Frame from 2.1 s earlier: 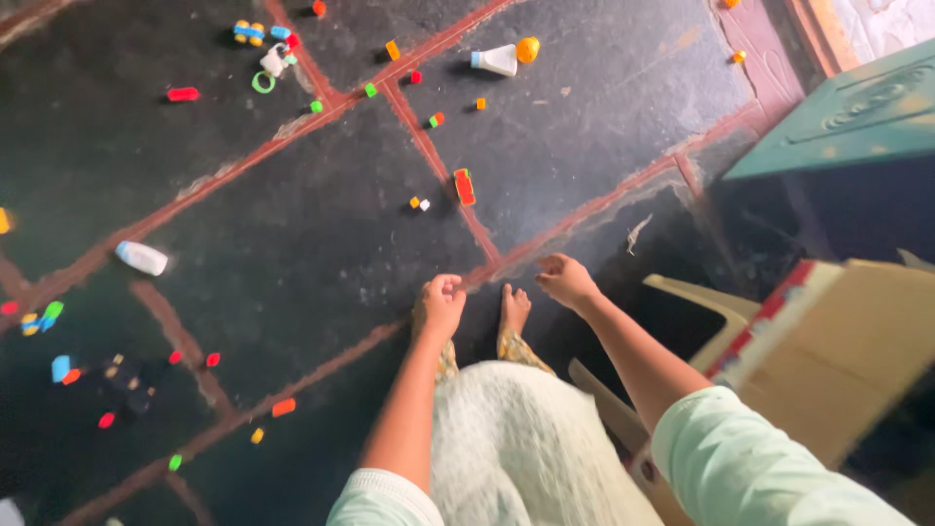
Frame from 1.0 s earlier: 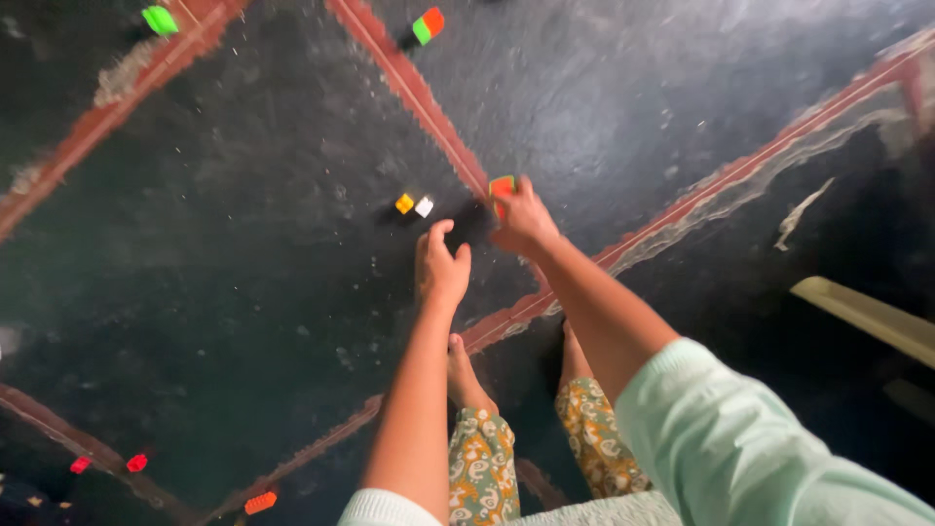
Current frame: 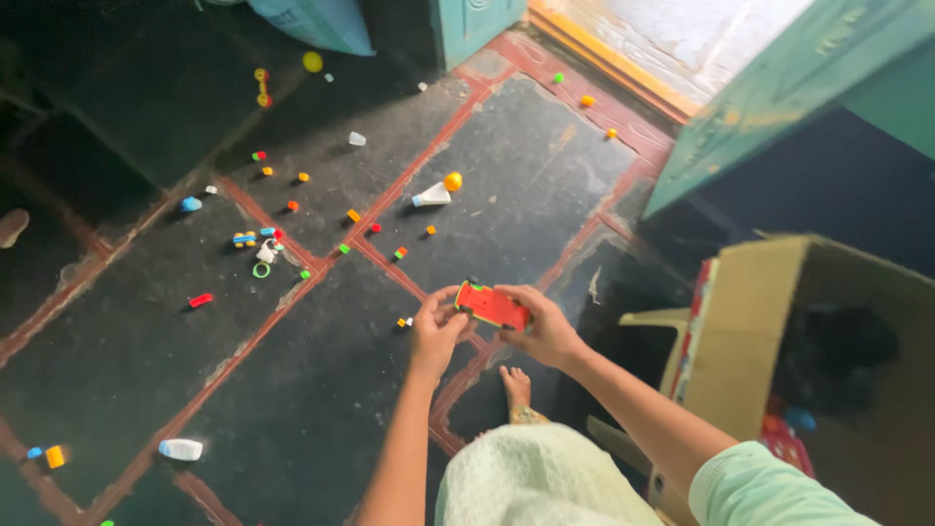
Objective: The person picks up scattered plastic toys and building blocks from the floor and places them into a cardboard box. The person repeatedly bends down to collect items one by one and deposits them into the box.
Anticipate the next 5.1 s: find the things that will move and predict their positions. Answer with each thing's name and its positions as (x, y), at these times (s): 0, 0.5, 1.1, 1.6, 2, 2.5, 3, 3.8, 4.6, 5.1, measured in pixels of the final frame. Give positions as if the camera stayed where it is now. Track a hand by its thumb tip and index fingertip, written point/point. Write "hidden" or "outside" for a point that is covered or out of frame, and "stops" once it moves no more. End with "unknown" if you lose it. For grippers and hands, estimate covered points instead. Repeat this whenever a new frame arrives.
red and green toy car: (492, 305) (596, 328) (736, 403) (760, 418) (769, 394) (771, 341) stops
left hand: (463, 314)/(459, 290) (589, 348)/(592, 313) (751, 406)/(754, 372) (824, 447)/(816, 422) (840, 454)/(833, 430) (798, 435)/(792, 412) (578, 403)/(568, 388) (434, 406)/(427, 399) (415, 331)/(408, 322) (413, 310)/(411, 302)
right hand: (502, 331)/(497, 286) (629, 382)/(653, 338) (802, 453)/(815, 438) (856, 488)/(866, 469) (856, 469)/(873, 445) (801, 454)/(791, 440) (630, 407)/(615, 401) (472, 353)/(465, 348) (439, 315)/(437, 305) (441, 309)/(438, 300)

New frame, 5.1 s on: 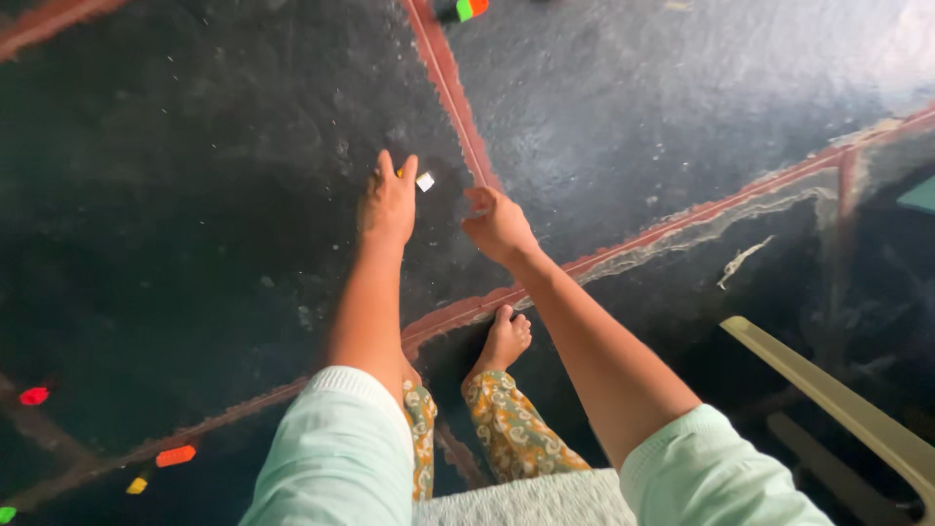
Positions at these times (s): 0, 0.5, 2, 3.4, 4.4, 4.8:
small yellow block: (400, 174) hidden outside hidden hidden hidden
small white block: (425, 181) (425, 181) outside hidden hidden hidden
left hand: (401, 189)/(405, 165) (418, 169)/(417, 158) outside unknown
right hand: (469, 228)/(471, 197) (472, 212)/(470, 182) outside unknown

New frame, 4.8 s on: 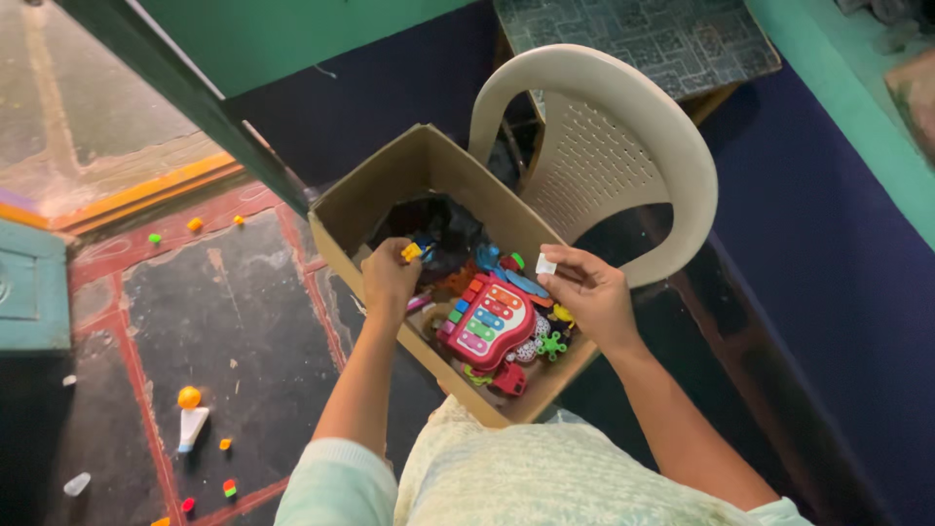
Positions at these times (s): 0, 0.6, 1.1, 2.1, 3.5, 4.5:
small white block: (546, 264) (571, 244) (475, 220) hidden hidden hidden
left hand: (414, 255)/(405, 240) (421, 235)/(416, 216) (418, 263)/(409, 249) (439, 284)/(423, 270) outside outside
right hand: (548, 280)/(548, 254) (570, 257)/(572, 236) (480, 232)/(473, 217) (479, 271)/(473, 270) outside outside

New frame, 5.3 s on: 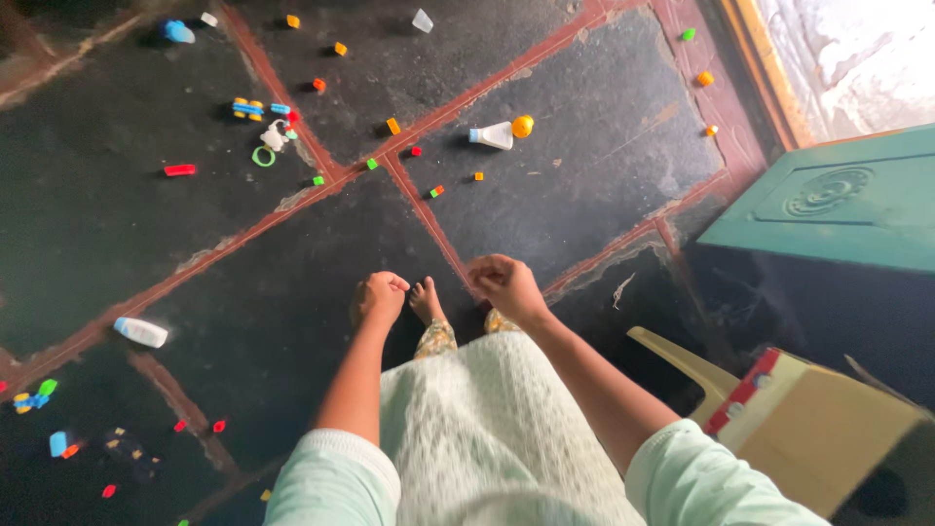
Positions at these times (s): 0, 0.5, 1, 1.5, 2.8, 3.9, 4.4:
green and orange block: (435, 191) (435, 191) (434, 224) (435, 244) (464, 284) (614, 482) outside
small yellow-orange block: (479, 177) (479, 177) (479, 177) (476, 217) (514, 302) (647, 493) outside
left hand: (399, 288)/(406, 287) (425, 260)/(424, 240) (437, 232)/(436, 231) (437, 254)/(434, 255) (479, 293)/(471, 277) outside/(674, 519) outside
right hand: (480, 278)/(474, 267) (482, 245)/(482, 233) (475, 245)/(480, 228) (470, 234)/(467, 211) (525, 303)/(522, 291) outside outside

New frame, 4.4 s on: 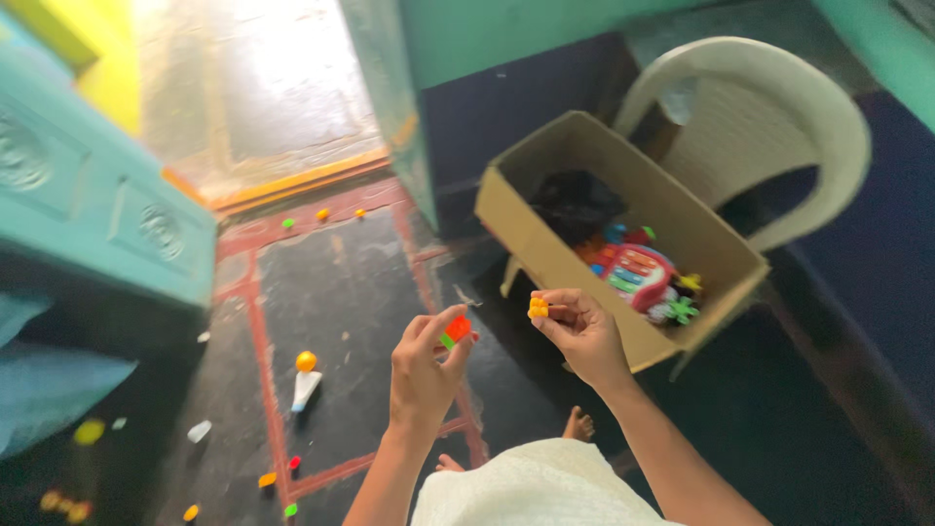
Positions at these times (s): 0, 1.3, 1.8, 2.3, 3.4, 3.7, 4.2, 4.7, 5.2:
green and orange block: (456, 332) (606, 164) (625, 158) hidden hidden hidden hidden hidden hidden
small yellow-orange block: (539, 307) (911, 19) outside (841, 24) hidden hidden hidden hidden hidden
left hand: (470, 336)/(462, 306) (610, 167)/(606, 149) (626, 161)/(627, 145) (639, 164)/(635, 149) (636, 167)/(629, 155) (596, 191)/(586, 178) (503, 229)/(492, 218) (416, 238)/(407, 227) (368, 230)/(358, 221)
right hand: (538, 320)/(545, 304) (727, 190)/(728, 173) (751, 165)/(753, 150) (712, 156)/(709, 147) (692, 179)/(684, 175) (651, 185)/(641, 180) (565, 204)/(557, 201) (482, 213)/(476, 212) (434, 186)/(429, 184)

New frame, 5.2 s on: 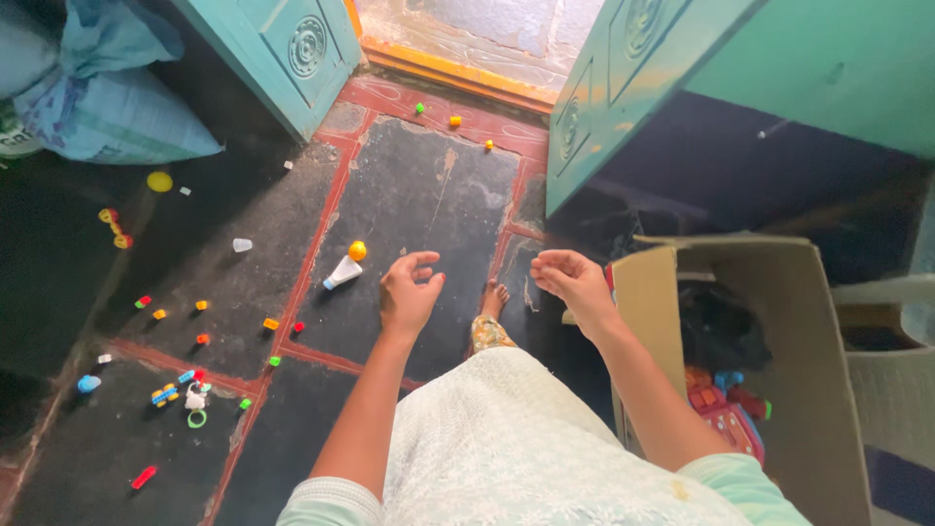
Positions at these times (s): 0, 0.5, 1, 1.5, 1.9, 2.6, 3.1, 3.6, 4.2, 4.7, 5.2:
long yellow block: (454, 121) (454, 121) (454, 121) (454, 121) (454, 121) (435, 137) (412, 141) (454, 11) outside (553, 55) (901, 294)
small yellow block: (488, 145) (488, 145) (488, 145) (488, 145) (488, 145) (464, 135) (465, 100) (468, 38) outside (580, 75) (915, 335)
left hand: (439, 276)/(435, 256) (437, 192)/(433, 174) (416, 130)/(415, 115) (414, 129)/(418, 119) (428, 149)/(433, 132) (433, 169)/(431, 165) (415, 175)/(409, 180) (460, 83)/(457, 77) (461, 67)/(465, 65) (517, 120)/(530, 137) (779, 296)/(778, 292)
right hand: (545, 269)/(541, 259) (510, 182)/(504, 177) (494, 140)/(491, 138) (484, 161)/(484, 159) (484, 173)/(485, 169) (471, 180)/(471, 163) (454, 172)/(454, 173) (471, 98)/(465, 106) (494, 84)/(474, 70) (557, 171)/(551, 149) (778, 343)/(782, 329)

